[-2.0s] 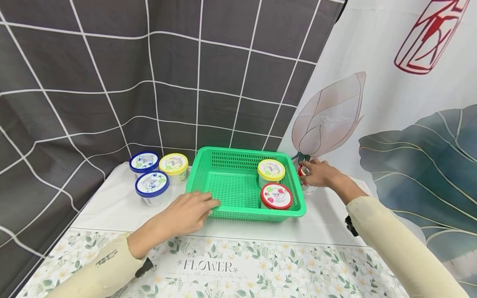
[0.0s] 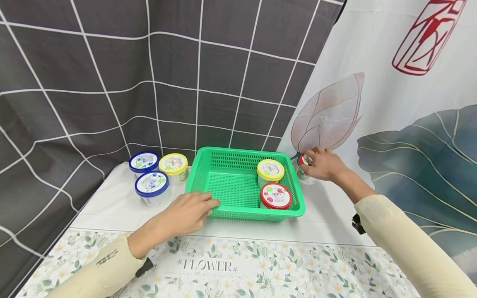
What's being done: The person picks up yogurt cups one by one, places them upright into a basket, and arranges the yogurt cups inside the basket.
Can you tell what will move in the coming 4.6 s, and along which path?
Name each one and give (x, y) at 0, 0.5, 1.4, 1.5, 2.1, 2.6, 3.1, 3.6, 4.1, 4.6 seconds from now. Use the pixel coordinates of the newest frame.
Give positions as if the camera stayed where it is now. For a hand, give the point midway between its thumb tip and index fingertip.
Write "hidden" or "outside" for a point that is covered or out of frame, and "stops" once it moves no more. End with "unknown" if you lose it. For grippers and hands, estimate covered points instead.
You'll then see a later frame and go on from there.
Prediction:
yogurt cup with red lid: (307, 167) (306, 160) (302, 153) (301, 153) (291, 151) (279, 151) (263, 159) (249, 172) (241, 181) (239, 187)
right hand: (307, 158) (305, 150) (301, 145) (299, 145) (289, 145) (276, 146) (259, 155) (244, 170) (236, 180) (234, 186)

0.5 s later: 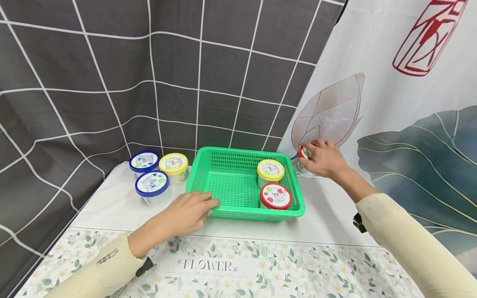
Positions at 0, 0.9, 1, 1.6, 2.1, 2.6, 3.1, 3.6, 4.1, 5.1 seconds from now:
yogurt cup with red lid: (306, 160) (302, 153) (301, 153) (291, 151) (279, 151) (264, 159) (250, 172) (242, 181) (239, 187) (241, 194)
right hand: (305, 150) (301, 145) (300, 145) (289, 145) (277, 146) (259, 155) (245, 170) (236, 180) (234, 185) (235, 196)

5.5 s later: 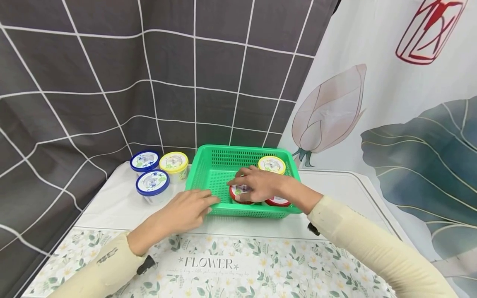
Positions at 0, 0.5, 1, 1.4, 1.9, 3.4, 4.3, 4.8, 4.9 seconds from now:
left hand: (217, 206) (217, 207) (217, 197) (191, 172) (169, 175) (166, 185) stops
right hand: (235, 192) (235, 192) (245, 187) (263, 187) (282, 205) (283, 212) stops

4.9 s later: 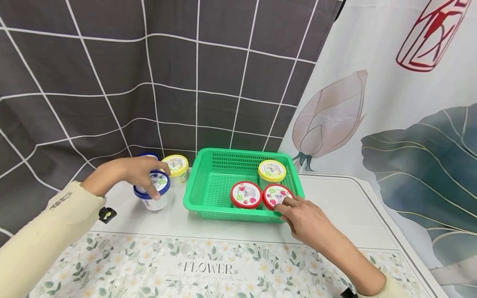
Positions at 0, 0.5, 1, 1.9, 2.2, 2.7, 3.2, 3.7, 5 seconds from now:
yogurt cup with blue lid: (153, 190) (155, 184) (157, 176) (171, 168) (176, 166) (183, 166) (192, 167) (201, 171) (211, 182)
left hand: (166, 188) (168, 181) (169, 176) (182, 168) (188, 165) (196, 165) (204, 167) (213, 170) (222, 182)

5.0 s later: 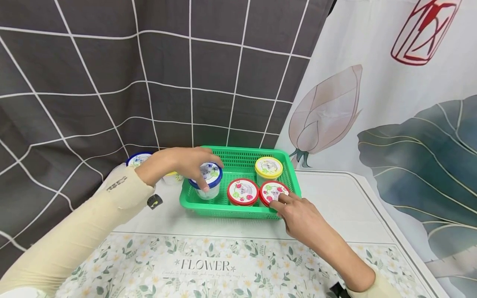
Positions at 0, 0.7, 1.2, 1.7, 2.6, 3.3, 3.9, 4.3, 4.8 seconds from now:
yogurt cup with blue lid: (206, 180) (209, 186) (210, 189) stops
left hand: (219, 180) (222, 186) (223, 191) (223, 195) (224, 194) (225, 191) (221, 179) (216, 177) (207, 169)

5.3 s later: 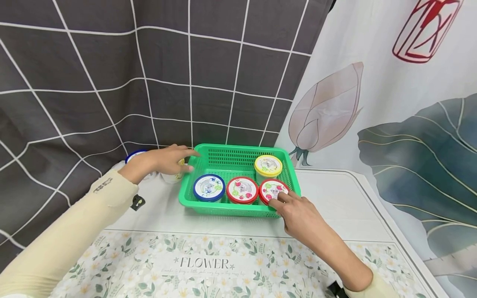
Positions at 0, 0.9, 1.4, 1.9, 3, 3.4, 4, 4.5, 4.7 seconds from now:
yogurt cup with blue lid: (136, 157) (136, 157) (136, 157) (136, 157) (145, 165) stops
left hand: (198, 163) (182, 161) (171, 166) (162, 167) (153, 163) stops

